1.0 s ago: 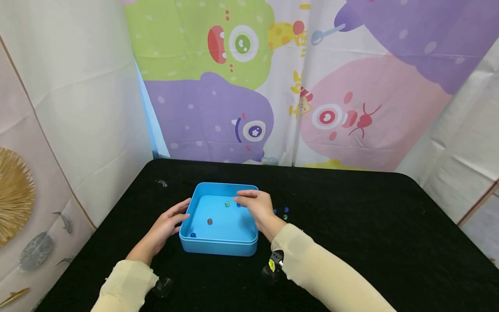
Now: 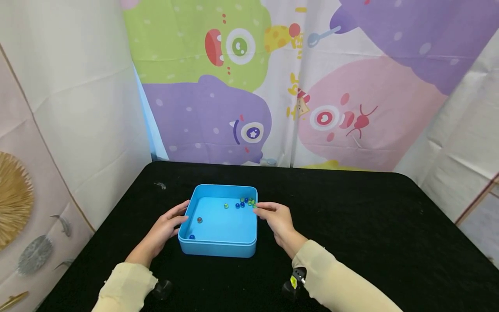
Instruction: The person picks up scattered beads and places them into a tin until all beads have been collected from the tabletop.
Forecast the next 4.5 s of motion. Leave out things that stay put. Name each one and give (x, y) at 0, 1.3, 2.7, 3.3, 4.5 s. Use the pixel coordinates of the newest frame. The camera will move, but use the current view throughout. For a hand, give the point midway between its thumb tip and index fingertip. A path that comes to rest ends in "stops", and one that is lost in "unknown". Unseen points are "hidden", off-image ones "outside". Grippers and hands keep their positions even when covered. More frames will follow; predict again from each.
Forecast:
green glass bead: (284, 218) (284, 218) (280, 215) (267, 209) (240, 201)
right hand: (254, 204) (282, 207) (276, 213) (265, 205) (241, 199)

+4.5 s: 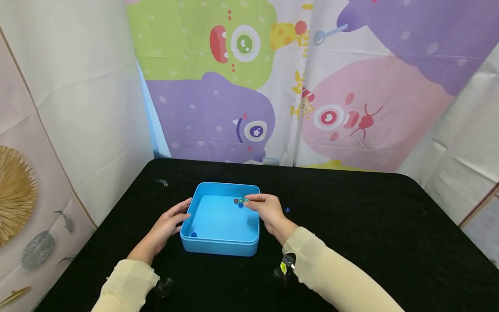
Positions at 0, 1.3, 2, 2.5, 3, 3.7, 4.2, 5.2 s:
green glass bead: (246, 200) (207, 220) stops
right hand: (244, 197) (236, 192) (248, 197) (259, 201) (273, 201) (282, 200) (282, 207) (279, 204)

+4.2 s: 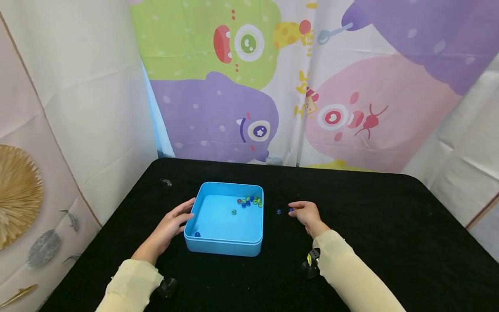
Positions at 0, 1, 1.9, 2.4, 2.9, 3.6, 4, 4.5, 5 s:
blue glass bead: (291, 210) (287, 208) (269, 203) (254, 202) (242, 203) (207, 223) stops
right hand: (285, 207) (283, 204) (265, 199) (251, 199) (239, 198) (241, 195) (251, 196) (266, 199) (277, 201)

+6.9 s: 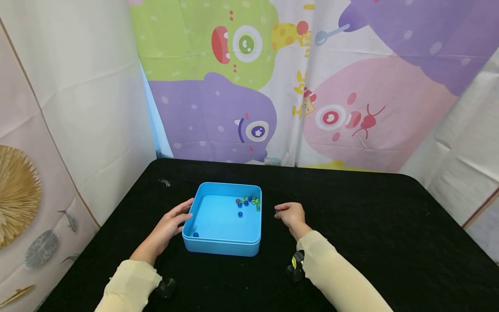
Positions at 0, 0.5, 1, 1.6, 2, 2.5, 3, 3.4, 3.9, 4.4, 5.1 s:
blue glass bead: (277, 211) (277, 206) (271, 201) (256, 199) (246, 199) (235, 202) (206, 221) stops
right hand: (273, 209) (273, 202) (268, 198) (254, 196) (245, 196) (235, 197) (236, 195) (241, 195) (251, 198) (264, 202) (288, 207)

